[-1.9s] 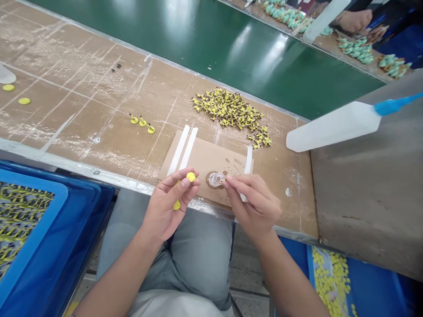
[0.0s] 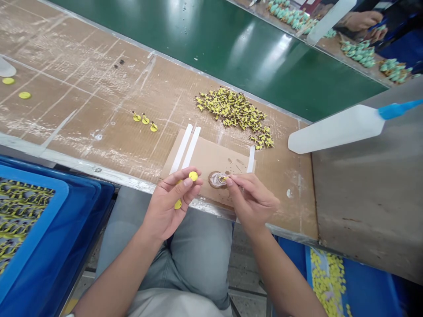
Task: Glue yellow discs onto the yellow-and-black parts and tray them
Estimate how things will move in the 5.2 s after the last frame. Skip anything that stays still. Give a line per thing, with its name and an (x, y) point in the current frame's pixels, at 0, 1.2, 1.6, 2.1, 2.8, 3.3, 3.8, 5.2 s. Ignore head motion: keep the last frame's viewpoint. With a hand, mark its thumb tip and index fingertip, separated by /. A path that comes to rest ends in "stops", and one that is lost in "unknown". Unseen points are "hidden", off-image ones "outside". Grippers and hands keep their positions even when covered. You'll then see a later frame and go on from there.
yellow disc: (193, 176) (207, 191) (208, 193) (209, 192) (208, 193) (206, 193) (206, 195) (196, 197)
small yellow-and-black part: (223, 179) (219, 190) (219, 192) (218, 191) (215, 194) (211, 194) (213, 196) (203, 198)
handful of yellow discs: (178, 204) (191, 222) (192, 223) (191, 222) (192, 223) (192, 223) (185, 210) hidden
left hand: (192, 180)/(193, 169) (206, 193)/(211, 182) (206, 193)/(213, 182) (205, 193)/(213, 181) (206, 194)/(211, 184) (205, 194)/(209, 184) (206, 198)/(207, 187) (197, 207)/(195, 200)
right hand: (228, 184)/(230, 179) (227, 195)/(229, 188) (226, 196)/(228, 190) (223, 196)/(226, 190) (222, 199)/(226, 196) (219, 199)/(221, 194) (220, 202)/(224, 197) (212, 209)/(216, 206)

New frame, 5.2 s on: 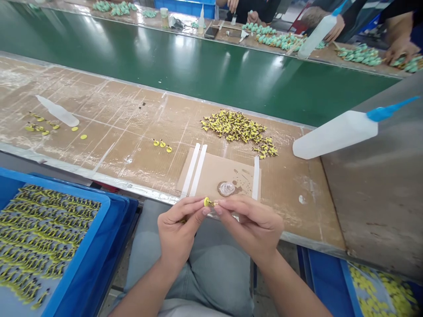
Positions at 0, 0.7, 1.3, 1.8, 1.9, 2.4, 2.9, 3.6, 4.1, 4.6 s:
yellow disc: (207, 203) (187, 203) (153, 188) (154, 156) stops
small yellow-and-black part: (212, 203) (191, 203) (156, 187) (155, 154) (154, 153) stops
handful of yellow discs: hidden hidden (125, 213) (113, 202) (112, 204) (106, 206) (135, 211) (207, 248) hidden hidden
left hand: (207, 210)/(205, 204) (185, 215)/(184, 204) (149, 198)/(148, 186) (112, 184)/(119, 175) (108, 186)/(116, 175) (99, 188)/(114, 175) (132, 193)/(139, 188) (205, 220)/(205, 230) unknown
right hand: (219, 211)/(220, 206) (196, 214)/(194, 210) (151, 194)/(155, 188) (150, 155)/(152, 155) (149, 154)/(149, 154) (150, 155)/(151, 150) (140, 220)/(141, 215) (232, 267)/(230, 248) (285, 209)/(276, 198) (281, 203)/(273, 190)

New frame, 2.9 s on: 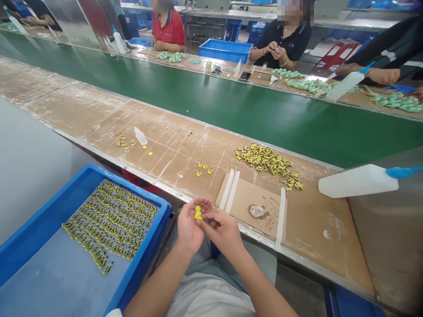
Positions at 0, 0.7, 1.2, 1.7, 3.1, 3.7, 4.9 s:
yellow disc: hidden (267, 257) hidden hidden (267, 225) (243, 204) (245, 194)
small yellow-and-black part: hidden hidden hidden hidden hidden (292, 186) (289, 204)
handful of yellow discs: (198, 214) (254, 248) hidden hidden hidden hidden hidden
left hand: (195, 201)/(201, 199) (252, 229)/(253, 236) unknown
right hand: (199, 221)/(199, 218) (272, 265)/(268, 254) (312, 237)/(303, 227) (308, 231)/(300, 220) (301, 216)/(290, 223) (290, 189)/(291, 188) (291, 205)/(294, 203)

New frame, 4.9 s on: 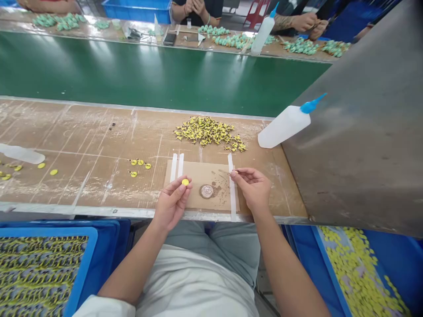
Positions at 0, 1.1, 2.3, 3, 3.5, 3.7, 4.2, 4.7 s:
yellow disc: (185, 182) (185, 183) (186, 184) (186, 184) (203, 201) stops
small yellow-and-black part: (232, 173) (207, 190) (207, 191) (217, 189) (217, 199) (213, 201) (211, 202) (210, 202)
left hand: (185, 186)/(183, 177) (183, 183)/(188, 177) (185, 185)/(188, 178) (183, 185)/(187, 179) (201, 202)/(206, 194) stops
right hand: (233, 174)/(237, 170) (211, 192)/(213, 188) (213, 193)/(209, 189) (221, 189)/(226, 187) (222, 200)/(224, 195) (220, 203)/(221, 199) (217, 204)/(217, 199) (217, 204)/(216, 201)

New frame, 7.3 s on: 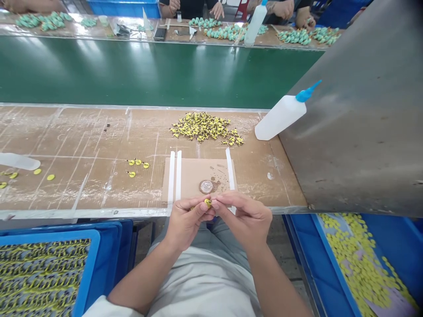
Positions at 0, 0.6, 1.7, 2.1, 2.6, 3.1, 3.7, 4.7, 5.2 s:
yellow disc: (208, 203) (205, 200) (173, 196) (161, 193) (145, 177) stops
small yellow-and-black part: (210, 202) (208, 198) (174, 196) (162, 192) (144, 174) stops
yellow disc: hidden hidden hidden hidden hidden hidden hidden (197, 214) (207, 209)
handful of yellow discs: hidden hidden hidden (141, 209) (123, 207) (117, 208) (119, 212) hidden hidden
left hand: (208, 203)/(210, 198) (205, 199)/(208, 195) (168, 199)/(168, 193) (156, 195)/(156, 191) (108, 192)/(123, 181) (105, 194)/(115, 182) (104, 202)/(116, 192) (191, 209)/(200, 209) (208, 210)/(212, 204)
right hand: (216, 206)/(218, 201) (212, 198)/(214, 194) (176, 198)/(178, 192) (160, 193)/(163, 188) (144, 175)/(143, 172) (141, 178)/(142, 175) (144, 204)/(147, 201) (197, 211)/(203, 217) (212, 205)/(206, 217)

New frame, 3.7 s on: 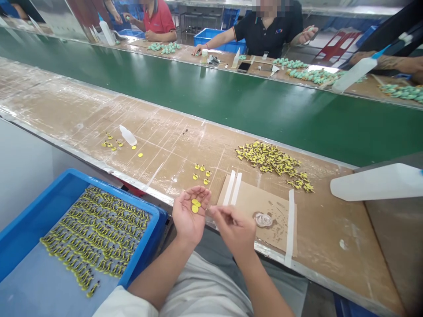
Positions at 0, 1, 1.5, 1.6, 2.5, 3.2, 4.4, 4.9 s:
yellow disc: hidden (268, 245) (281, 246) (283, 244) (243, 196) (251, 195) (252, 198) (253, 199)
small yellow-and-black part: hidden hidden hidden hidden (293, 177) (310, 212) (279, 216) (277, 217)
handful of yellow discs: (196, 206) hidden hidden (267, 246) hidden hidden (240, 202) (241, 202)
left hand: (185, 192)/(198, 189) (263, 237)/(267, 240) (284, 248)/(285, 243) (286, 248)/(285, 241) (245, 198)/(240, 189) (251, 197)/(248, 190) (254, 202)/(251, 193) (254, 202)/(252, 194)
right hand: (213, 208)/(213, 206) (275, 243)/(271, 250) (291, 245)/(274, 253) (294, 249)/(278, 253) (294, 180)/(292, 178) (315, 216)/(308, 212) (283, 225)/(286, 220) (280, 225)/(283, 220)

